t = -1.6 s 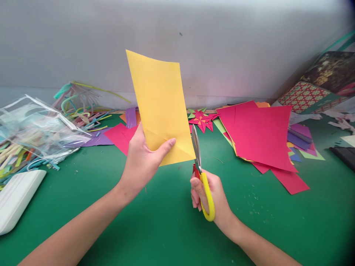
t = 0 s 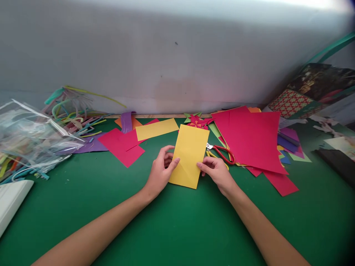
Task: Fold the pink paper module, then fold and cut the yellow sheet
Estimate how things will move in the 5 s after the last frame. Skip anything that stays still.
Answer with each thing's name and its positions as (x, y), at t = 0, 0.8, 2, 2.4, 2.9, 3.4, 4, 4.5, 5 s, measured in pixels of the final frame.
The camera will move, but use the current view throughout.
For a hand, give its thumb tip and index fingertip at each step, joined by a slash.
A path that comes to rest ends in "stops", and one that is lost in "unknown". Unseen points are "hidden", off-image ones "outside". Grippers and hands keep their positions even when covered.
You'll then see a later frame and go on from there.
yellow paper sheet: (189, 157) (194, 172) (193, 149) (192, 159) (193, 151) (188, 169) (194, 164) (192, 156) (190, 156)
left hand: (179, 158)/(176, 149) (196, 191)/(205, 162) (164, 154)/(172, 150) (171, 160)/(173, 159) (170, 153)/(166, 156) (171, 163)/(170, 155) (174, 170)/(177, 163) (169, 154)/(171, 152) (172, 150)/(172, 146)
right hand: (195, 164)/(197, 168) (196, 166)/(203, 176) (212, 153)/(211, 144) (210, 153)/(212, 152) (214, 157)/(213, 142) (213, 161)/(210, 145) (213, 152)/(211, 147) (212, 153)/(209, 148) unknown

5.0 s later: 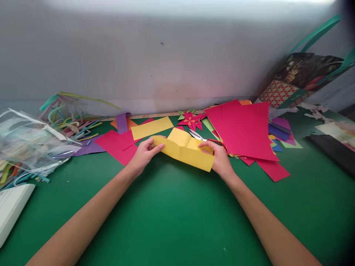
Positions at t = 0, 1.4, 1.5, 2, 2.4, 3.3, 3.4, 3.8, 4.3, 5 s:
yellow paper sheet: (183, 149) (183, 152) (184, 150) (187, 156) (183, 155) (184, 150) (182, 151) (159, 162) (167, 183) (167, 184)
left hand: (165, 145)/(166, 142) (160, 156)/(163, 154) (159, 156)/(165, 156) (166, 145)/(169, 142) (165, 149)/(167, 145) (180, 165)/(191, 154) (174, 158)/(184, 152) (164, 146)/(164, 145) (177, 167)/(172, 171) (182, 164)/(174, 170)

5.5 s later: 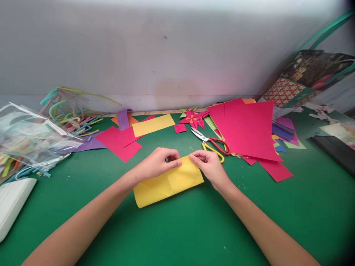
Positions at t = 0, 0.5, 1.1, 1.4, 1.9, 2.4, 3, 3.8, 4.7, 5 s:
yellow paper sheet: (169, 181) (169, 181) (169, 181) (179, 168) (185, 151) (185, 151) (184, 150) (181, 150) stops
left hand: (183, 161)/(176, 167) (183, 162)/(177, 167) (184, 162)/(176, 167) (176, 159)/(168, 164) (165, 139)/(165, 138) (163, 138)/(164, 136) (163, 138)/(163, 136) (160, 138)/(160, 137) stops
right hand: (189, 156)/(188, 160) (189, 156)/(188, 160) (189, 157)/(188, 161) (199, 148)/(198, 151) (210, 140)/(208, 141) (210, 140)/(208, 142) (210, 140)/(208, 142) (207, 142)/(205, 138) stops

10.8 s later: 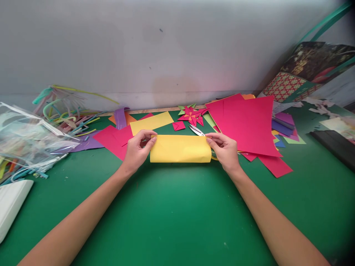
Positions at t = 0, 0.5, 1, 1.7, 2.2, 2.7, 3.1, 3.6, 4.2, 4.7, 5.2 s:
yellow paper sheet: (181, 149) (181, 149) (181, 149) (179, 151) (175, 159) (175, 157) (176, 155) (175, 155) (176, 156) (175, 161) (175, 163)
left hand: (156, 139)/(156, 136) (156, 139)/(156, 136) (156, 138)/(155, 136) (157, 140)/(156, 139) (153, 149)/(154, 148) (153, 148)/(153, 146) (152, 146)/(151, 144) (151, 146)/(151, 144) (151, 147)/(151, 145) (152, 152)/(155, 152) (154, 153)/(158, 154)
right hand: (207, 139)/(205, 136) (207, 139)/(206, 136) (207, 138)/(206, 134) (204, 142)/(202, 140) (199, 148)/(195, 147) (198, 147)/(195, 146) (200, 144)/(198, 142) (200, 144)/(198, 142) (200, 145)/(198, 143) (198, 150)/(194, 150) (198, 151)/(192, 153)

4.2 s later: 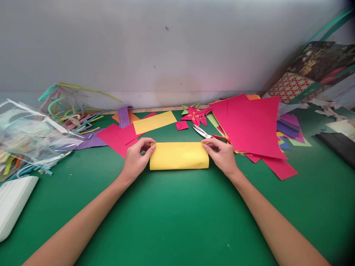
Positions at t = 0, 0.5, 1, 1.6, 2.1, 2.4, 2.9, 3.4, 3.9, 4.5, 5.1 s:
yellow paper sheet: (179, 156) (179, 161) stops
left hand: (155, 146)/(155, 144) (156, 151)/(158, 151) (157, 152)/(161, 153) (157, 152)/(161, 154) (157, 153)/(160, 154) (157, 153)/(166, 155) (175, 152)/(167, 156) (178, 154)/(174, 154) (179, 162)/(178, 160) (180, 172)/(179, 161) (182, 166)/(178, 162)
right hand: (204, 145)/(201, 143) (202, 150)/(197, 150) (202, 151)/(195, 153) stops

